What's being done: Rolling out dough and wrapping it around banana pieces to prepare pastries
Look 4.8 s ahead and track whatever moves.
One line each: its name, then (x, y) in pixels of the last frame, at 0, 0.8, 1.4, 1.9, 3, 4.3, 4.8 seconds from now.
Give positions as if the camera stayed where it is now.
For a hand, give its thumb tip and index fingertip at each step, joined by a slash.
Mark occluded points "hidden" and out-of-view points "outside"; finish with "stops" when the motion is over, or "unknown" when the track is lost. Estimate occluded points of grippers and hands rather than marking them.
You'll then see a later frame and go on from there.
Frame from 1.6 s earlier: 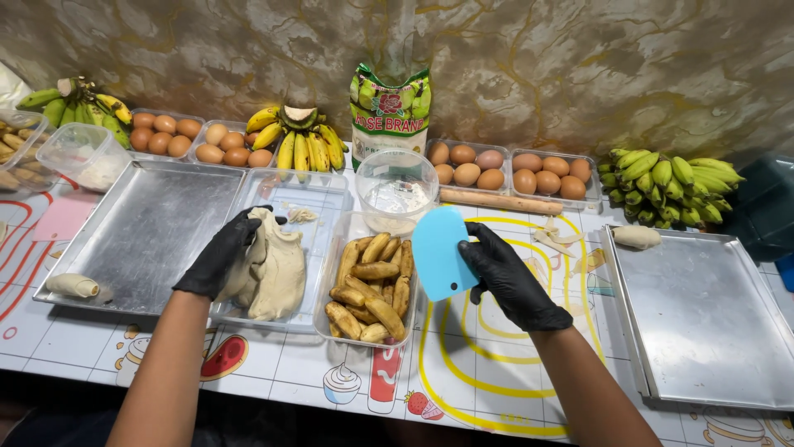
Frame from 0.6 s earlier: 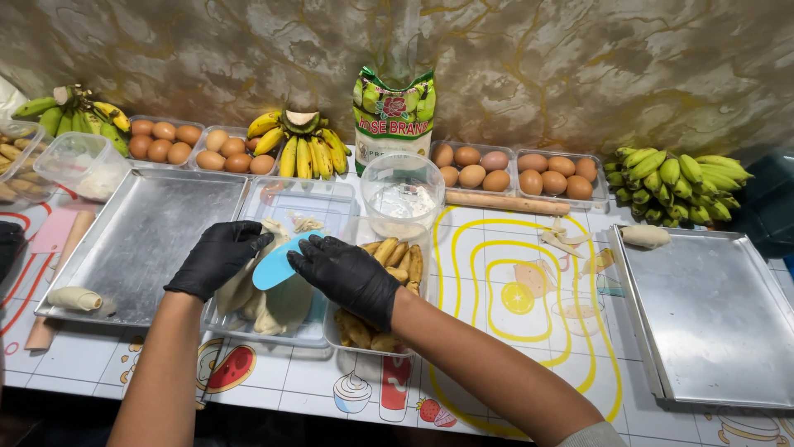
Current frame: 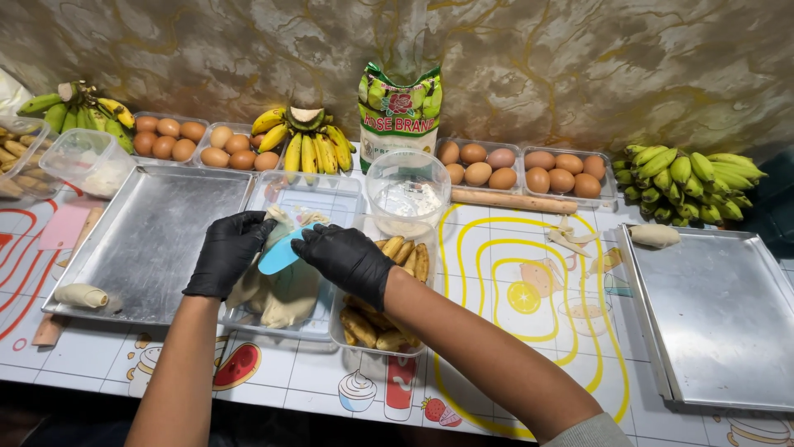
blue plastic dough scraper: (285, 250) (292, 251) (289, 249) (281, 246) (468, 225) (611, 273) (611, 273)
small ball of dough: hidden hidden hidden (272, 211) (346, 218) (517, 254) (527, 249)
left hand: (274, 221)/(269, 217) (262, 214)/(262, 214) (284, 227)/(282, 225) (278, 221)/(276, 221) (346, 221)/(346, 204) (507, 242)/(514, 234) (528, 252)/(519, 235)
right hand: (307, 252)/(296, 245) (302, 244)/(309, 249) (302, 248)/(309, 243) (296, 237)/(304, 238) (498, 236)/(481, 218) (555, 237)/(560, 226) (535, 253)/(543, 233)

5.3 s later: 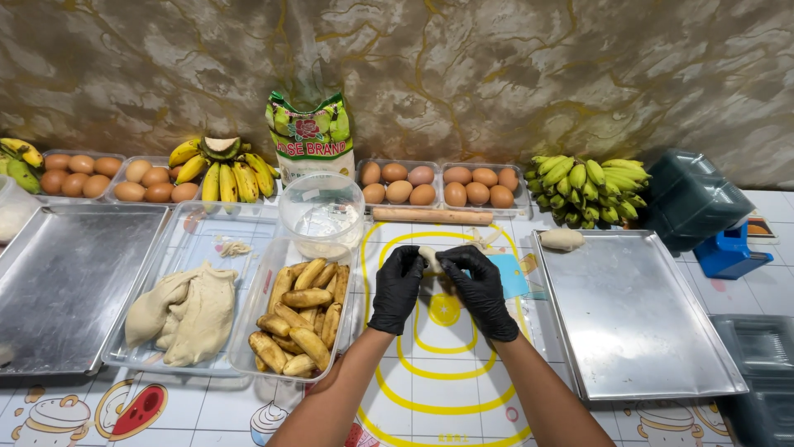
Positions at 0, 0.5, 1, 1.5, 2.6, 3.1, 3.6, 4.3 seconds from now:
small ball of dough: (431, 261) (438, 260) (445, 262) (446, 260) (436, 258) (439, 261) (438, 259) (432, 258)
left hand: (421, 257)/(419, 247) (427, 255)/(429, 247) (445, 265)/(432, 249) (441, 264)/(437, 262) (432, 251)/(427, 240) (431, 250)/(426, 239) (435, 252)/(430, 249) (427, 254)/(420, 254)
right hand: (440, 261)/(442, 257) (430, 270)/(440, 246) (430, 273)/(437, 257) (436, 265)/(440, 236) (434, 273)/(445, 240) (437, 268)/(446, 237) (458, 250)/(442, 237) (425, 276)/(436, 237)

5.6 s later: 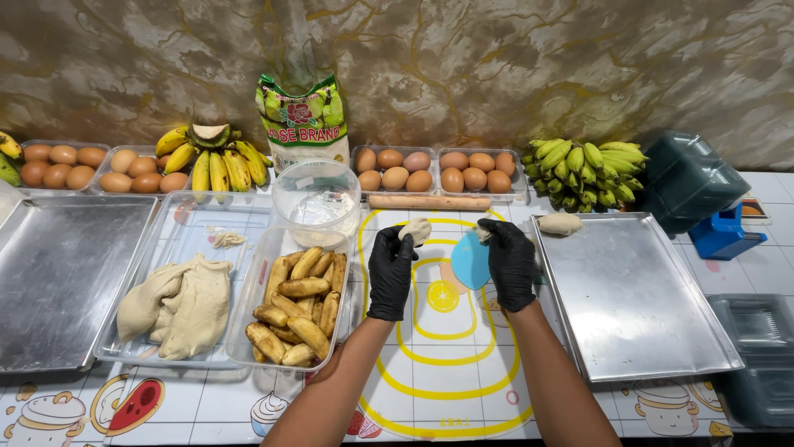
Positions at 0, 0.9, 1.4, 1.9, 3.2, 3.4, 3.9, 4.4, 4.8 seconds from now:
blue plastic dough scraper: (471, 260) (476, 258) (476, 258) (476, 258) (469, 253) (495, 235) (507, 229) stops
small ball of dough: (416, 231) (516, 216) (509, 216) (506, 215) (428, 229) (423, 227) (434, 233) (442, 240) (448, 244)
bunch of thin dough scraps: (483, 233) (468, 233) (462, 215) (262, 169) (237, 227) stops
left hand: (409, 231)/(406, 227) (447, 256)/(442, 240) (459, 213)/(452, 220) (264, 170)/(252, 166) (421, 227)/(418, 228) (418, 225)/(413, 226) (426, 231)/(423, 225) (432, 241)/(426, 225) (440, 246)/(435, 236)
right hand: (493, 234)/(481, 220) (520, 216)/(528, 202) (514, 219)/(526, 203) (507, 221)/(525, 201) (441, 274)/(449, 241) (471, 257)/(463, 235) (470, 240)/(473, 221) (463, 235)/(454, 226) (442, 247)/(441, 229)

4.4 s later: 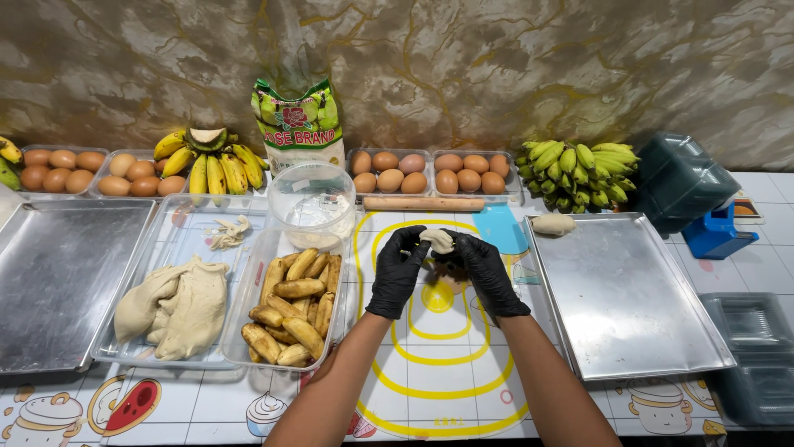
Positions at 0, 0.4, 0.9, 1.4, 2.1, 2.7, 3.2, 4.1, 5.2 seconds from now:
small ball of dough: (437, 240) (443, 244) (444, 244) (443, 252) (442, 246) (440, 253) (470, 244) (455, 244) (476, 240)
left hand: (426, 241)/(420, 225) (435, 246)/(430, 236) (439, 250)/(434, 239) (445, 252)/(440, 247) (434, 239)/(429, 232) (431, 238)/(421, 230) (434, 239)/(430, 238) (421, 232)/(426, 227) (336, 197)/(333, 188)
right hand: (457, 235)/(448, 226) (436, 246)/(435, 230) (444, 240)/(440, 240) (443, 236)/(443, 241) (426, 256)/(438, 234) (426, 269)/(435, 235) (476, 229)/(454, 244) (463, 235)/(442, 233) (508, 220)/(466, 218)

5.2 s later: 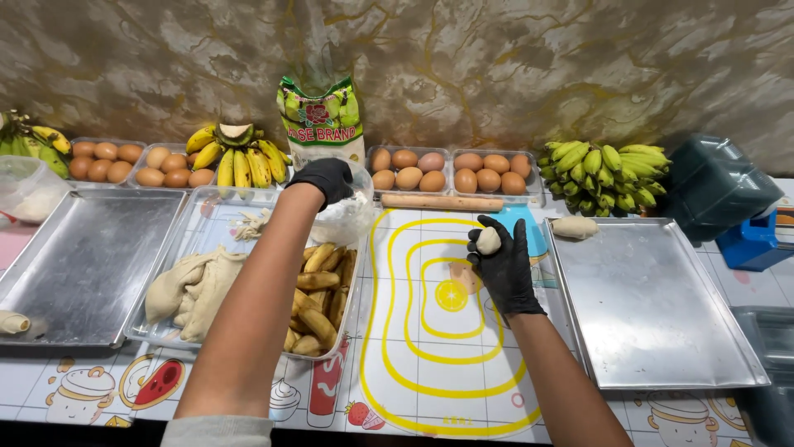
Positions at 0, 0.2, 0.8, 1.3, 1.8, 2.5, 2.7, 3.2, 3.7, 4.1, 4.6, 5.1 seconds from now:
small ball of dough: (489, 241) (488, 243) (484, 246) (486, 244) (466, 244) (468, 238) (464, 239) (447, 252) (426, 234) (443, 242) (461, 247) (461, 249)
left hand: (351, 194)/(349, 185) (357, 194)/(353, 183) (362, 204)/(357, 191) (376, 207)/(369, 189) (448, 222)/(441, 211) (471, 221)/(463, 213) (471, 223)/(470, 217) (450, 248)/(443, 249) (428, 241)/(425, 223) (437, 234)/(436, 246) (456, 253)/(450, 246) (454, 249)/(449, 242)
right hand: (522, 222)/(480, 218) (521, 223)/(479, 220) (507, 226)/(473, 223) (513, 223)/(475, 220) (492, 231)/(458, 217) (490, 224)/(466, 212) (487, 227)/(466, 217) (453, 238)/(451, 227) (446, 252)/(443, 238) (448, 246)/(449, 226) (467, 230)/(463, 227) (466, 226)/(461, 223)

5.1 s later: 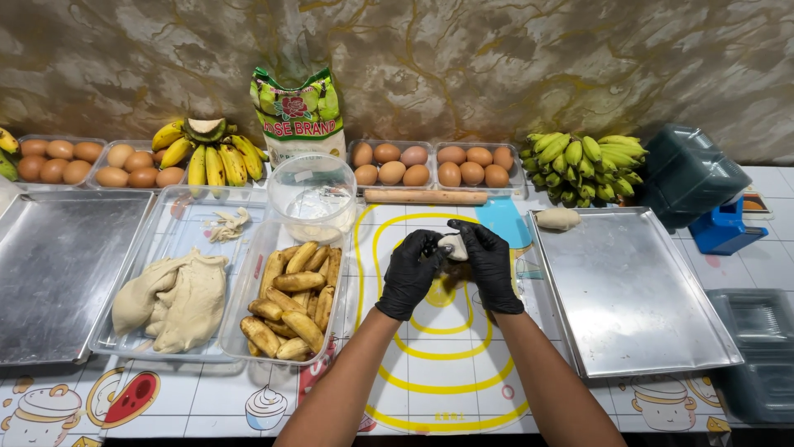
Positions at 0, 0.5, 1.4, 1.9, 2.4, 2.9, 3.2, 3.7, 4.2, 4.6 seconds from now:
small ball of dough: (454, 247) (442, 240) (455, 239) (449, 240) (448, 243) (449, 238) (452, 243) (473, 247) (472, 243) (474, 236)
left hand: (447, 247)/(442, 240) (434, 236)/(430, 227) (451, 255)/(442, 231) (441, 240)/(434, 234) (438, 239)/(437, 231) (442, 241)/(438, 232) (445, 242)/(442, 235) (434, 237)/(431, 227) (347, 179)/(343, 175) (359, 187)/(351, 180)
right hand: (458, 223)/(454, 220) (448, 233)/(446, 222) (449, 236)/(459, 228) (445, 239)/(456, 215) (440, 240)/(446, 226) (446, 241)/(453, 229) (449, 238)/(451, 221) (473, 231)/(465, 214) (499, 218)/(466, 209) (512, 215)/(475, 205)

